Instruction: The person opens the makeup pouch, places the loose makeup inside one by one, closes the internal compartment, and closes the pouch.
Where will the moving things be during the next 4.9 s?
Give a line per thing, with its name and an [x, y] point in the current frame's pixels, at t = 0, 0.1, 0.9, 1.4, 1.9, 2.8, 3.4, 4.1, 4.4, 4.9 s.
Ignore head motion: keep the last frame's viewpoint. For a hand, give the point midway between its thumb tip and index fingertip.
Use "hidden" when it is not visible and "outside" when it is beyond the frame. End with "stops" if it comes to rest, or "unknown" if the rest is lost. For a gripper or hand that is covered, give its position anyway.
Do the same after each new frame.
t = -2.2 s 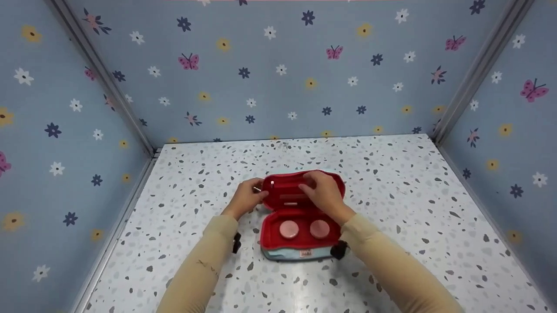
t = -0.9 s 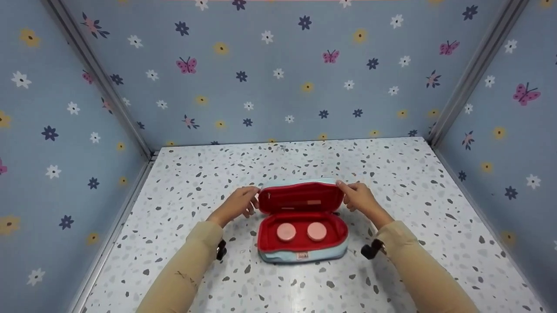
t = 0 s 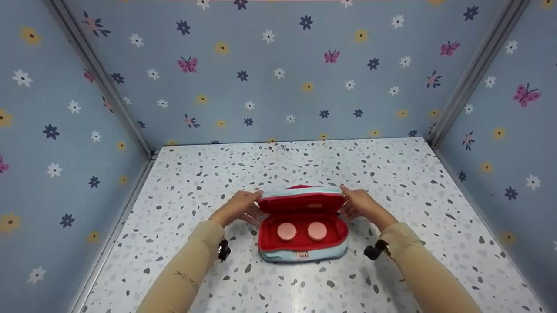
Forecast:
left hand: [258, 196] [258, 197] [262, 200] [263, 204] [278, 196] [296, 211] stops

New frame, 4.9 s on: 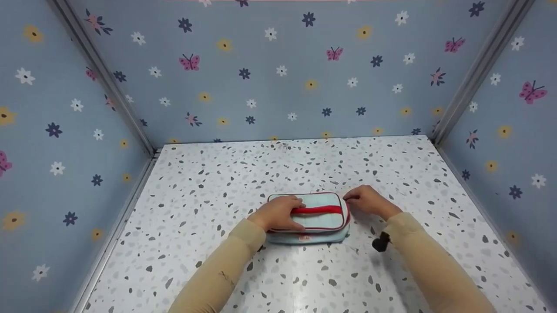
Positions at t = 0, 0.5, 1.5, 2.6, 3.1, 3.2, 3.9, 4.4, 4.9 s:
right hand: [339, 197] [340, 199] [345, 204] [347, 211] [349, 217] [349, 218] [343, 225] [341, 208] [341, 219]

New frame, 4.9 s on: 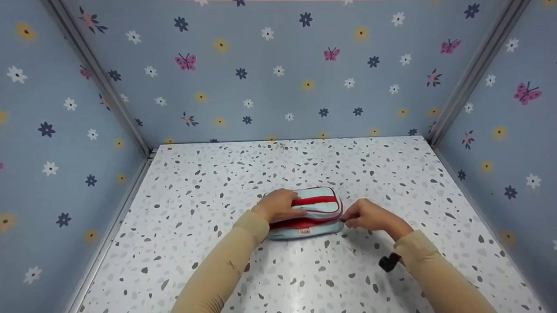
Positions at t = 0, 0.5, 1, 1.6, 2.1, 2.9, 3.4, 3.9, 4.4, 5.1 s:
left hand: [296, 206] [296, 205] [296, 202] [296, 200] [293, 199] [296, 212] [301, 221] [304, 221] [298, 218] [294, 224]
right hand: [338, 219] [324, 222] [310, 227] [304, 218] [310, 200] [311, 204] [312, 198] [312, 198] [312, 199] [313, 203]

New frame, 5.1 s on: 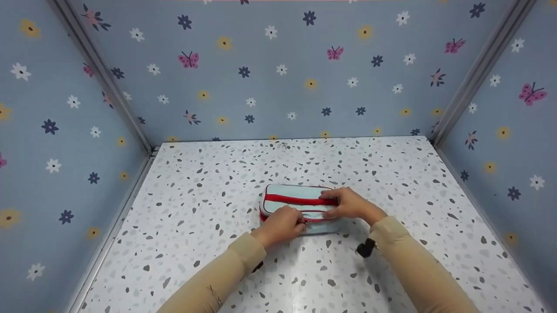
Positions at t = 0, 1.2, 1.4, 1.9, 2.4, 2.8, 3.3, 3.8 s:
left hand: [296, 224] [261, 217] [254, 215] [249, 208] [249, 200] [252, 197] [253, 200] [253, 202]
right hand: [315, 203] [315, 206] [316, 207] [315, 209] [315, 209] [316, 209] [306, 205] [289, 215]

